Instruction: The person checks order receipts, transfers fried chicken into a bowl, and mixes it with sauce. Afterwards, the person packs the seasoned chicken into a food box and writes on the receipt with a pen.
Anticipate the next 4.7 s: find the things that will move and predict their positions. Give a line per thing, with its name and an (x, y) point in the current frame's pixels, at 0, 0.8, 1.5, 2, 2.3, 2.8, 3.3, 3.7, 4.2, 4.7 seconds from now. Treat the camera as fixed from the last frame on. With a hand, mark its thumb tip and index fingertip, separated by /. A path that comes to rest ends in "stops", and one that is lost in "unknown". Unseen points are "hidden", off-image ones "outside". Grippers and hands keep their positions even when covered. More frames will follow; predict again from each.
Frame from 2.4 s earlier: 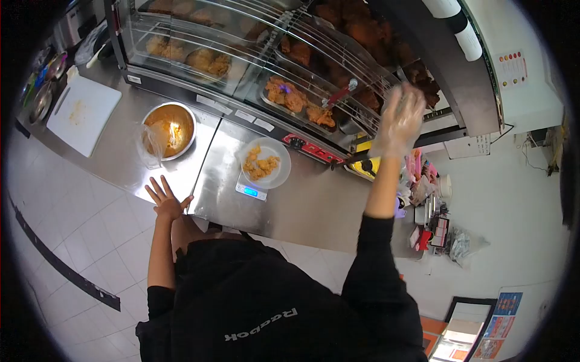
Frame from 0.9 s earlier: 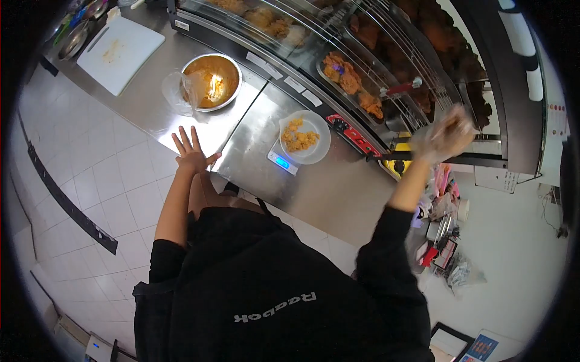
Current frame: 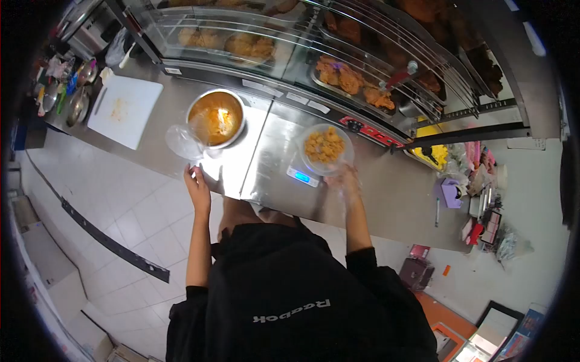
white plastic bowl: (326, 149) (234, 110) (322, 154) (322, 154) (322, 154) (322, 154) (322, 154) (322, 154) (322, 154) hidden
sliding glass warmer door: (340, 50) (340, 50) (342, 53) (383, 74) (385, 74) (385, 74) (385, 74) (385, 74) hidden hidden
clear plastic glove: (344, 184) (236, 143) (408, 98) (462, 143) (466, 154) (183, 122) (90, 46) (133, 34) (114, 67) (126, 57)
sauce-stained clear plastic glove: (187, 140) (185, 124) (187, 131) (187, 131) (187, 131) (187, 131) (187, 131) (187, 131) hidden hidden
left hand: (204, 167)/(190, 163) (174, 122)/(168, 123) (201, 111)/(198, 87) (297, 166)/(304, 149) (338, 197)/(334, 158) (188, 126)/(158, 104) (81, 50)/(80, 49) (141, 48)/(136, 36) (137, 198)/(138, 191) (133, 276)/(135, 277)
right hand: (342, 162)/(340, 161) (233, 139)/(247, 124) (395, 84)/(405, 89) (453, 122)/(459, 126) (457, 132)/(461, 138) (196, 140)/(192, 131) (195, 85)/(200, 82) (233, 142)/(241, 140) (116, 101)/(121, 90) (133, 71)/(138, 56)

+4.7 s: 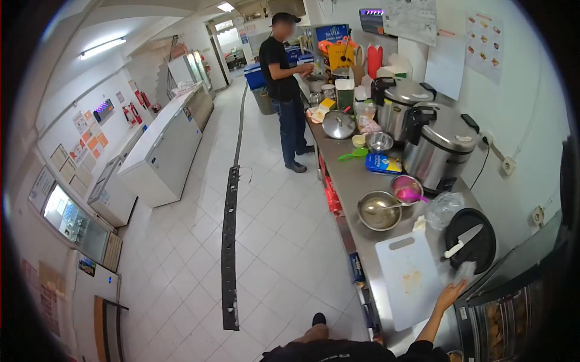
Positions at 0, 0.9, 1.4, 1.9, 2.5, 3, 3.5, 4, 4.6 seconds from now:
clear plastic glove: (465, 272) (440, 165) hidden hidden hidden hidden hidden hidden hidden
red paper food box: hidden hidden hidden hidden (371, 48) (370, 46) (370, 47) (371, 48) (370, 26)
left hand: (250, 346)/(248, 347) (293, 214)/(294, 215) (255, 189)/(254, 192) (299, 99)/(299, 99) (356, 58)/(356, 56) (371, 52)/(365, 46) stops
right hand: (454, 283)/(466, 278) (350, 153)/(351, 150) (315, 113)/(314, 113) (346, 61)/(347, 66) (372, 46)/(374, 45) (369, 47)/(370, 50) (371, 48)/(371, 49) (372, 48)/(373, 50) (370, 20)/(373, 18)

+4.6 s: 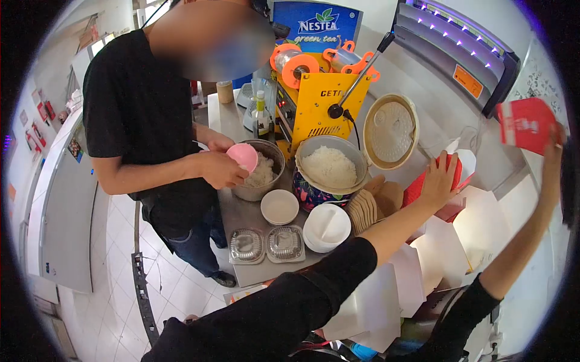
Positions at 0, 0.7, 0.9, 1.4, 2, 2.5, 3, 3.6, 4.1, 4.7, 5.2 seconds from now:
red paper food box: (527, 125) (433, 194) (258, 250) (247, 271) (265, 259) (260, 252) (252, 247) (258, 248) stops
stack of red food boxes: (433, 179) (433, 192) stops
left hand: (456, 192)/(453, 153) (311, 268)/(337, 267) (249, 245)/(280, 254) (233, 257)/(259, 266) (241, 254)/(260, 259) (237, 252)/(254, 255) (234, 250)/(255, 252) (236, 249)/(258, 251) (242, 250)/(261, 252) stops
right hand: (551, 129)/(554, 124) (423, 318)/(427, 301) (271, 301)/(263, 290) (257, 316)/(256, 305) (260, 361)/(265, 361) (261, 343)/(269, 337) (242, 328)/(251, 320) (248, 343)/(259, 340) (249, 342)/(260, 340) (250, 338)/(261, 332) (251, 336)/(259, 335)

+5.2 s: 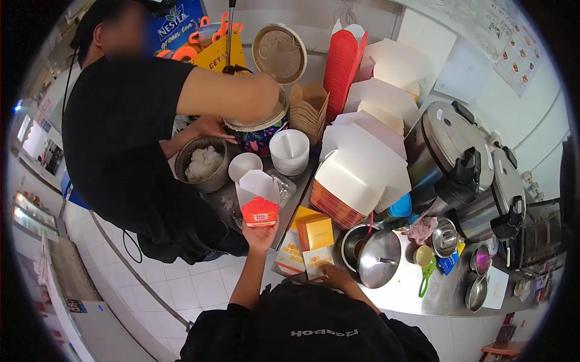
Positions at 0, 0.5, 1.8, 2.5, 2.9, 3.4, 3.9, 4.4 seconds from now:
red paper food box: (258, 201) (260, 201) (259, 201) (261, 200) (258, 200) (259, 214) stops
left hand: (246, 214)/(259, 204) (245, 215)/(258, 204) (245, 214)/(258, 204) (244, 215)/(258, 205) (245, 214)/(256, 204) (241, 214)/(255, 204) (238, 212)/(255, 200) (253, 223)/(266, 207)
right hand: (319, 277)/(323, 271) (319, 277)/(322, 270) (320, 275)/(324, 271) (322, 275)/(325, 271) (321, 274)/(325, 271) (322, 275)/(324, 270) (322, 275)/(325, 271) (322, 305)/(324, 303)

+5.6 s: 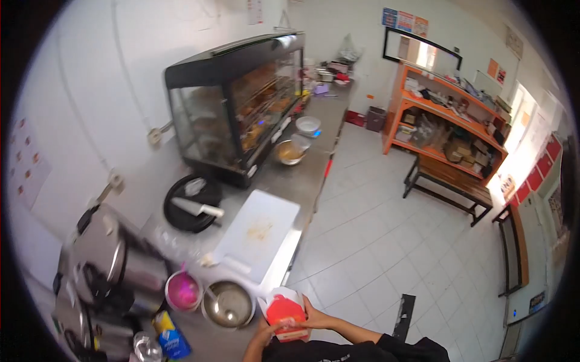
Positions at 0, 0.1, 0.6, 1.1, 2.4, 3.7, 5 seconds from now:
red paper food box: (285, 314) (290, 272) (271, 175) (269, 161) (269, 161) hidden hidden
left hand: (282, 322)/(276, 308) (286, 279)/(279, 268) (283, 179)/(261, 183) (288, 185)/(282, 189) (366, 238)/(367, 242) (494, 264)/(490, 266) unknown
right hand: (292, 325)/(298, 291) (306, 285)/(312, 261) (326, 183)/(325, 185) (305, 148)/(305, 154) (307, 152)/(303, 153) unknown

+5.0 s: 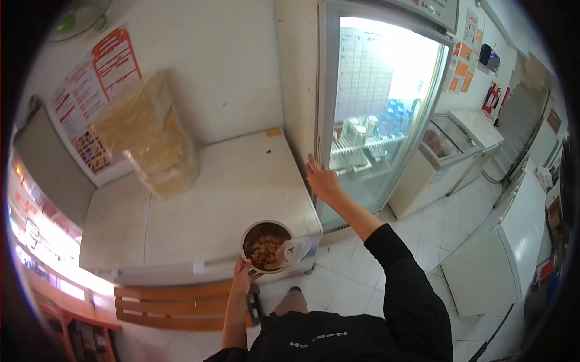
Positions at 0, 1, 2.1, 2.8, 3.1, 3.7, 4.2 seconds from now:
steel mixing bowl: (267, 246) (266, 194) (295, 199) (331, 190) (339, 190) (350, 187) (346, 186)
sauce-stained clear plastic glove: (292, 252) (274, 189) (294, 193) (351, 185) (359, 184) stops
glass refrigerator door: (376, 122) (455, 169) (449, 133) stops
steel sauce container lid: hidden (330, 149) (334, 148) (357, 151) (362, 150) stops
left hand: (248, 260)/(249, 264) (237, 181)/(231, 180) (282, 214)/(278, 222) (320, 206)/(316, 211) (329, 203)/(324, 209) (340, 194)/(335, 198) (336, 192)/(331, 196)
right hand: (311, 183)/(310, 168) (378, 236)/(395, 235) (329, 156)/(332, 153) (354, 163)/(353, 158) (341, 161)/(340, 157) (343, 157)/(341, 159) (358, 154)/(355, 156)

